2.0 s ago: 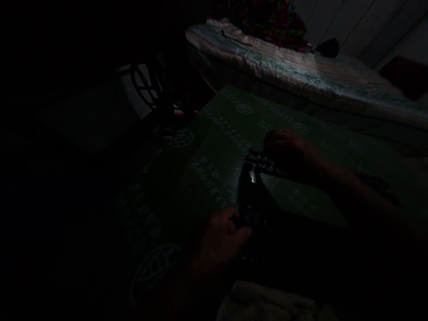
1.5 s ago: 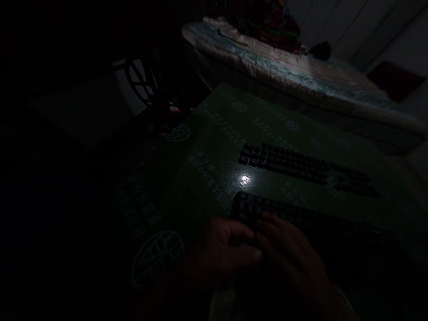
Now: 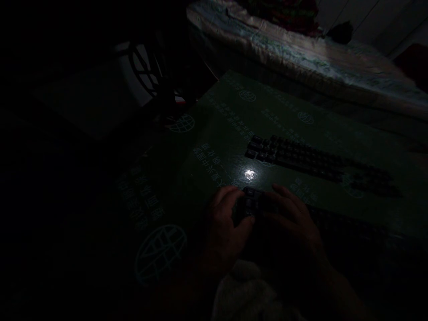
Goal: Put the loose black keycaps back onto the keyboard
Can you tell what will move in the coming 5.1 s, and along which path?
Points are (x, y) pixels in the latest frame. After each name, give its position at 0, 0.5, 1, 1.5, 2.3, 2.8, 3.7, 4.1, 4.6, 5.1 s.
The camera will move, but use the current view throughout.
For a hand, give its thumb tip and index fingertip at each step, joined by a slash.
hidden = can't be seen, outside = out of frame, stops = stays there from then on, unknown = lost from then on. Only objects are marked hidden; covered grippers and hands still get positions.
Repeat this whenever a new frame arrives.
black keycap: hidden hidden hidden hidden (268, 140) (277, 129) hidden hidden hidden hidden
left hand: (246, 215)/(246, 196) (246, 215)/(246, 197) (245, 218)/(245, 196) (248, 215)/(246, 188) (241, 215)/(243, 188) (247, 214)/(248, 188) (253, 217)/(252, 189) (255, 216)/(256, 190) stops
right hand: (263, 223)/(259, 215) (267, 234)/(257, 224) (292, 221)/(286, 210) (315, 170)/(307, 170) (276, 136)/(274, 139) (278, 130)/(275, 133) (280, 230)/(269, 220) (279, 233)/(268, 225) (279, 234)/(271, 226) (323, 171)/(316, 170)

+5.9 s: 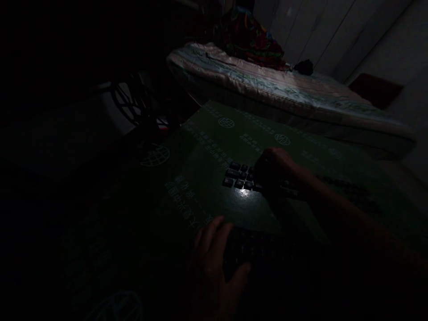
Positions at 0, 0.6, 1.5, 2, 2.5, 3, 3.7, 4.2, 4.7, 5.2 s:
left hand: (233, 258)/(231, 227) (236, 258)/(234, 227) outside (242, 272)/(248, 266) (233, 260)/(237, 248) (237, 262)/(241, 248) (240, 262)/(243, 238) (236, 264)/(240, 240) (238, 263)/(242, 241) (244, 265)/(246, 245)

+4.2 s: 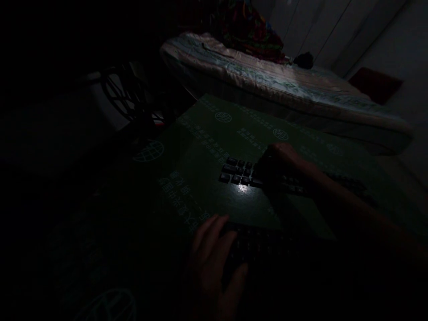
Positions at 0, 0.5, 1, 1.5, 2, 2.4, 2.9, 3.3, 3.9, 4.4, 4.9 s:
left hand: (231, 260)/(236, 237) (233, 259)/(237, 237) (239, 262)/(241, 241) (240, 264)/(241, 243) (239, 264)/(242, 244) (239, 263)/(241, 244) (236, 265)/(238, 241) (249, 252)/(255, 229) (248, 253)/(254, 231) (255, 251)/(257, 231) (259, 253)/(258, 232)

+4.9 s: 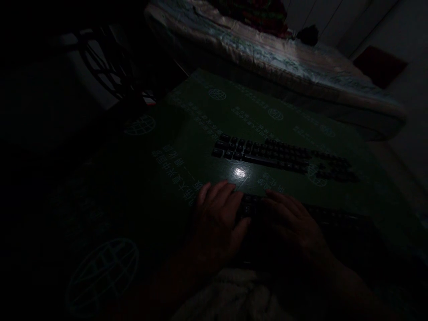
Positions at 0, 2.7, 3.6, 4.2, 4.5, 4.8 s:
left hand: (243, 214)/(244, 198) (252, 212)/(251, 196) (255, 217)/(252, 200) (255, 217)/(251, 200) (253, 214)/(251, 199) (254, 211)/(251, 196)
right hand: (273, 224)/(261, 222) (266, 137)/(266, 139) (278, 228)/(267, 221) (276, 242)/(265, 234) (272, 240)/(268, 225) (287, 147)/(283, 147)

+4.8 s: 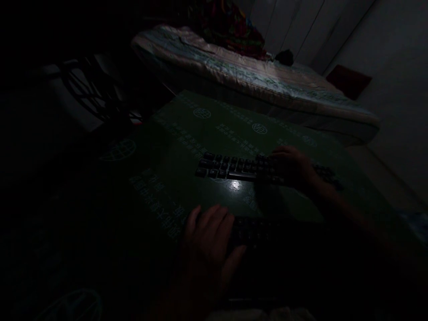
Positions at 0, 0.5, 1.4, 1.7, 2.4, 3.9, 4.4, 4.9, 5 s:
black keycap: hidden (256, 159) (265, 215) hidden hidden hidden hidden hidden hidden
black keycap: hidden hidden hidden hidden hidden hidden (259, 161) (265, 152) (269, 153)
left hand: (240, 239)/(236, 222) (239, 240)/(236, 221) (240, 241)/(238, 222) (241, 242)/(239, 223) (242, 243)/(238, 222) (256, 240)/(258, 222) stops
right hand: (273, 163)/(269, 162) (263, 155)/(261, 156) (278, 233)/(265, 235) (277, 251)/(264, 246) (276, 260)/(259, 248) (275, 161)/(271, 162) (268, 157)/(266, 158) (268, 155)/(265, 157) (270, 163)/(267, 165)

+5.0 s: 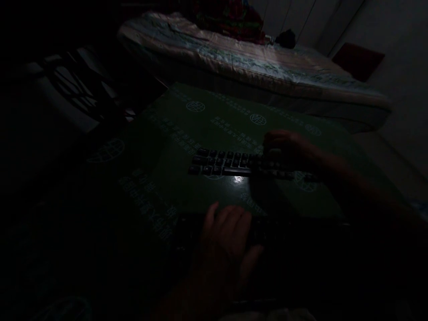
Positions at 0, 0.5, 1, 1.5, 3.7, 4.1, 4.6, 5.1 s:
left hand: (255, 243)/(255, 223) (258, 245)/(256, 227) (259, 247)/(255, 229) (259, 246)/(255, 227) (265, 244)/(263, 224) stops
right hand: (267, 157)/(265, 160) (287, 248)/(268, 245) (283, 257)/(266, 247) (286, 271)/(271, 255) (271, 149)/(270, 150) (293, 237)/(277, 236) (298, 260)/(274, 247) (285, 282)/(274, 268)

